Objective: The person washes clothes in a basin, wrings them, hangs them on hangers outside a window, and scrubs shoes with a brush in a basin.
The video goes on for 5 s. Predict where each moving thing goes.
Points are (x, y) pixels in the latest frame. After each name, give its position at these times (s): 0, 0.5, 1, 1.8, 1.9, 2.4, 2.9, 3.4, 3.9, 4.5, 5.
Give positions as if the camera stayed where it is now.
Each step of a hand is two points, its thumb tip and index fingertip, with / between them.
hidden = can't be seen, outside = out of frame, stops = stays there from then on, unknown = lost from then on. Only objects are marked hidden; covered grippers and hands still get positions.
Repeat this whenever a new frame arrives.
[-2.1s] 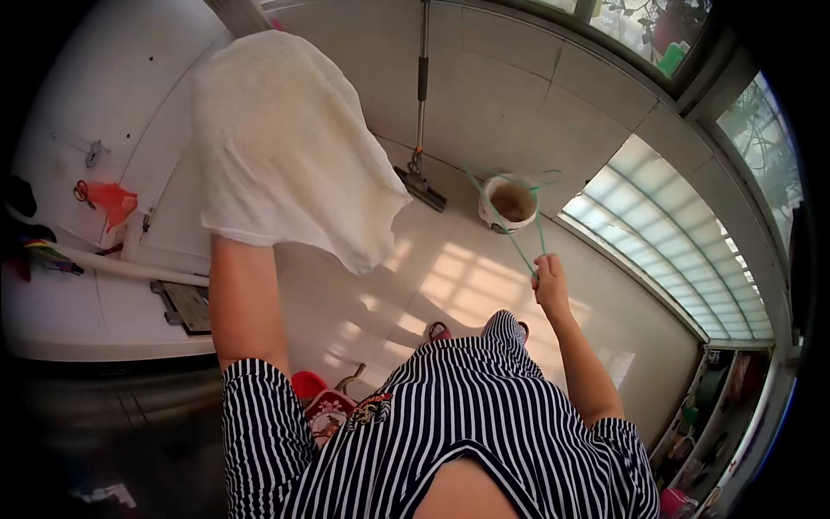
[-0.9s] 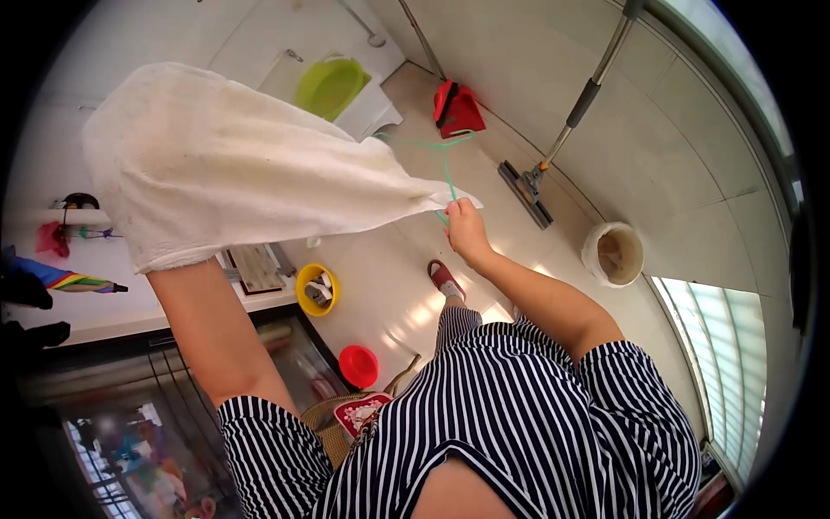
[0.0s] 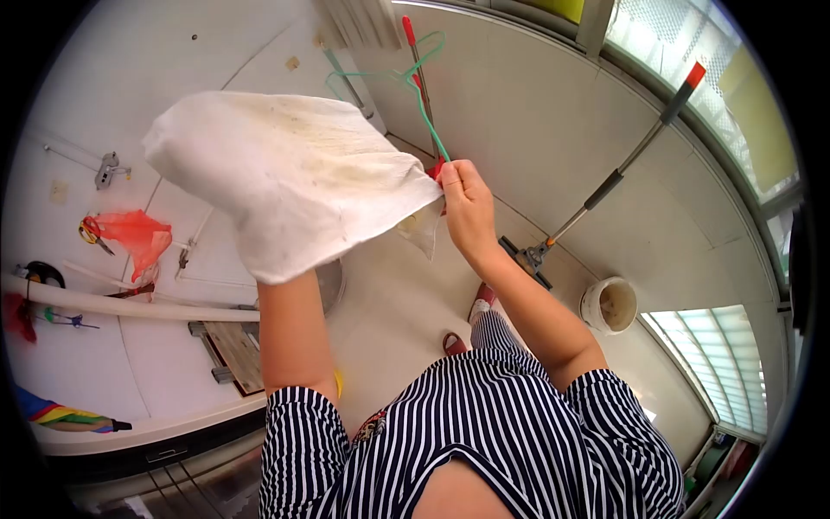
white towel: (298, 179) (393, 70) (395, 45) (402, 4) outside outside outside outside hidden outside outside
green hanger: (399, 93) (347, 19) (384, 1) outside outside outside hidden hidden hidden hidden hidden
sliding window pane: (551, 8) (551, 8) (551, 8) (551, 8) (551, 8) (551, 8) (551, 8) (551, 8) (551, 8) (551, 8) outside
left hand: (246, 118)/(232, 100) (312, 174)/(318, 165) (360, 39)/(353, 46) (389, 5)/(401, 7) outside/(402, 1) outside outside outside unknown
right hand: (448, 163)/(442, 177) (472, 47)/(475, 46) (468, 19)/(467, 12) outside outside outside unknown

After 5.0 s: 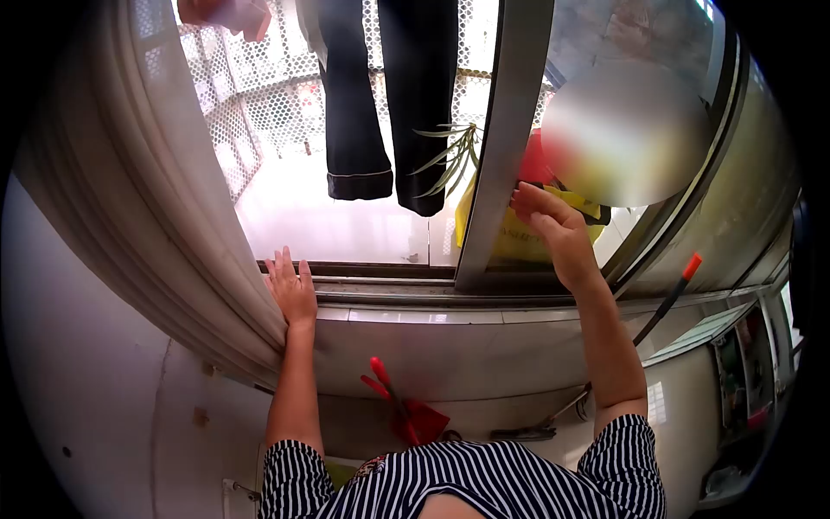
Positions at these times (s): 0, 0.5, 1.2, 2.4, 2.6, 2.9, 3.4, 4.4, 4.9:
pair of white socks: hidden hidden hidden outside outside outside (306, 507) stops
sliding window pane: (603, 143) (588, 115) (384, 179) hidden hidden hidden hidden hidden hidden
left hand: (301, 260)/(282, 246) (289, 273)/(277, 253) (310, 287)/(313, 280) outside outside outside (302, 516)/(289, 512) (310, 510)/(309, 509) (297, 498)/(304, 492)
right hand: (536, 211)/(520, 184) (537, 201)/(522, 184) (327, 183)/(317, 169) (417, 505)/(415, 505) outside outside (312, 489)/(314, 486) (309, 484)/(311, 480) (313, 518)/(319, 513)

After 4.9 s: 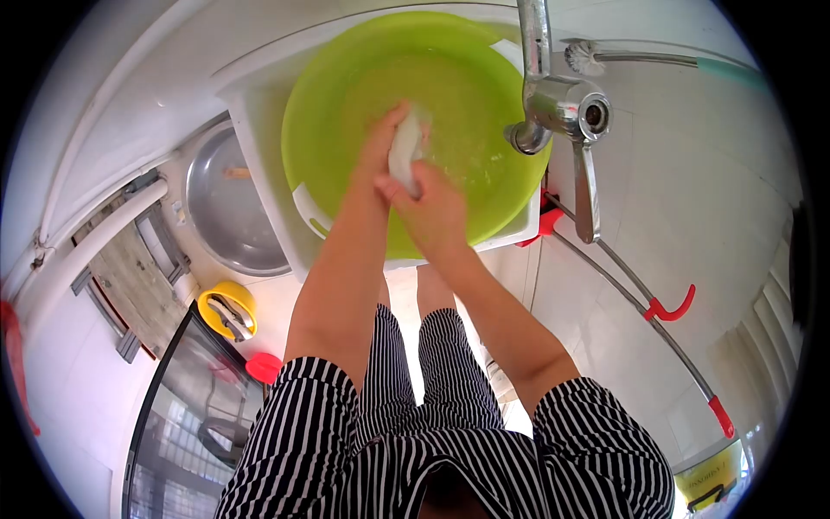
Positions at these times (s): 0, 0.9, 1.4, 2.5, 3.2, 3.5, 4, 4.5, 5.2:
pair of white socks: (406, 149) (420, 131) (407, 124) (418, 154) hidden hidden hidden (559, 473) (642, 507)
left hand: (401, 95)/(415, 99) (415, 101)/(425, 109) (387, 108)/(385, 106) (393, 118)/(424, 117) (463, 140)/(449, 140) (464, 142)/(440, 159) (424, 164)/(406, 226) (332, 183)/(515, 109) (670, 470)/(696, 434)
right hand: (389, 176)/(408, 177) (401, 138)/(419, 137) (428, 109)/(438, 113) (406, 134)/(414, 134) (446, 94)/(415, 116) (428, 121)/(405, 129) (407, 172)/(379, 195) (619, 316)/(554, 218) (617, 509)/(617, 447)

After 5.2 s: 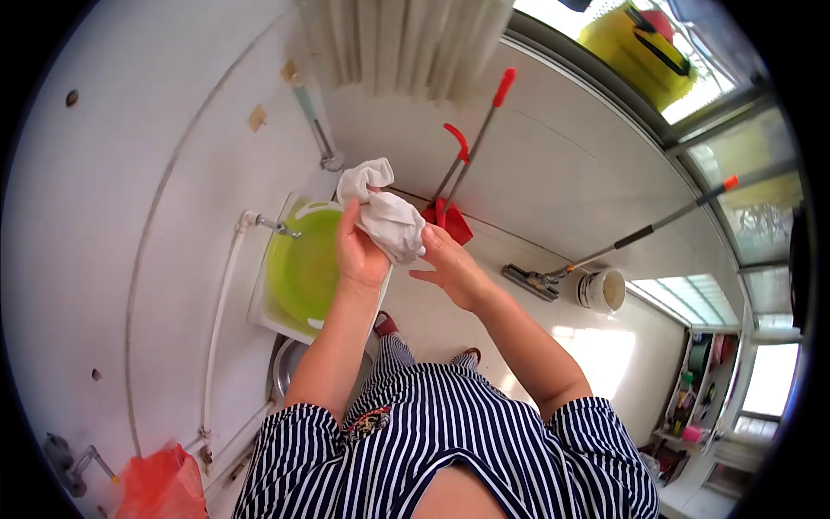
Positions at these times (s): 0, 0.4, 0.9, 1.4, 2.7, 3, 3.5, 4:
pair of white socks: (385, 214) (545, 274) (625, 341) (650, 370) (633, 493) (632, 512) outside outside
left hand: (359, 203)/(366, 180) (530, 269)/(536, 257) (615, 317)/(629, 315) (633, 367)/(611, 380) (648, 493)/(646, 492) (644, 507)/(641, 511) outside outside
right hand: (428, 225)/(415, 223) (600, 254)/(583, 254) (650, 359)/(647, 337) (671, 371)/(678, 362) (640, 506)/(640, 502) outside outside outside

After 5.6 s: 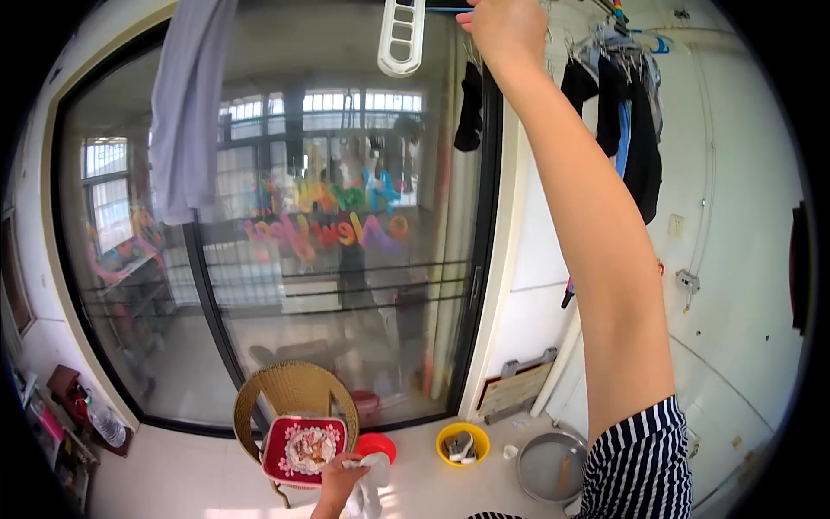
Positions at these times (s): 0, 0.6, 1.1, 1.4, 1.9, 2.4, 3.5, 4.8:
pair of white socks: (370, 483) (416, 460) (518, 432) (554, 447) (599, 442) (647, 449) (729, 481) hidden
blue hanger: (447, 10) (508, 459) (510, 468) (566, 466) (624, 434) (672, 422) hidden hidden
left hand: (366, 466)/(358, 458) (406, 430)/(411, 416) (511, 406)/(503, 391) (548, 429)/(539, 415) (591, 430)/(583, 418) (630, 449)/(629, 447) (737, 446)/(737, 449) unknown
right hand: outside/(454, 3) (525, 475)/(518, 483) (516, 491)/(505, 493) (562, 490)/(551, 491) (614, 468)/(613, 471) (669, 462)/(668, 462) unknown

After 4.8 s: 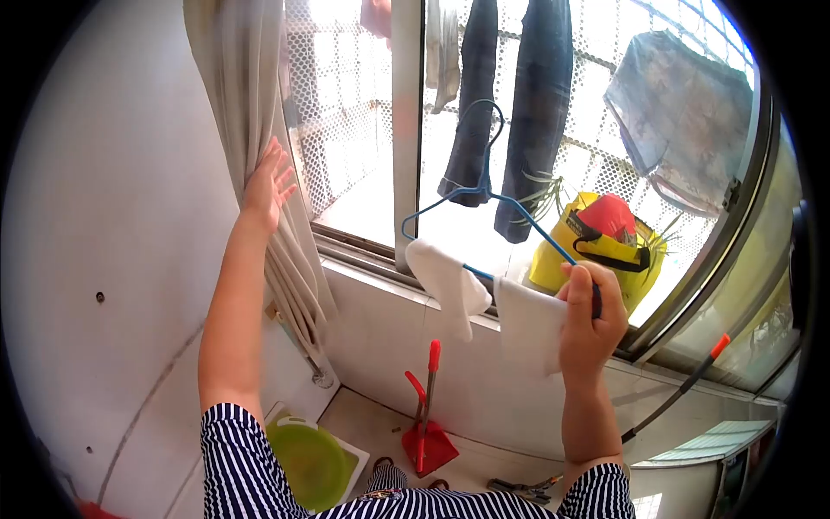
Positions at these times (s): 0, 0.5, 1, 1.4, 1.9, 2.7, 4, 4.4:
pair of white socks: (493, 305) (356, 101) (342, 23) outside (383, 8) hidden hidden hidden
blue hanger: (485, 208) (333, 26) hidden hidden hidden hidden hidden hidden
sliding window pane: (571, 149) (571, 149) (571, 149) (571, 149) (571, 149) (588, 137) (466, 184) (441, 173)
beige curtain: (257, 156) (236, 157) (233, 143) (246, 113) (266, 106) (233, 179) (235, 238) (238, 252)
left hand: (277, 139)/(274, 138) (248, 157)/(244, 141) (236, 177)/(237, 157) (234, 178)/(236, 165) (236, 183)/(237, 171) (240, 180)/(244, 171) (243, 182)/(247, 178) (243, 192)/(245, 186)
right hand: (577, 268)/(571, 267) (365, 24)/(379, 34) outside outside outside (436, 151)/(433, 138) (313, 168)/(308, 149) (274, 162)/(272, 149)

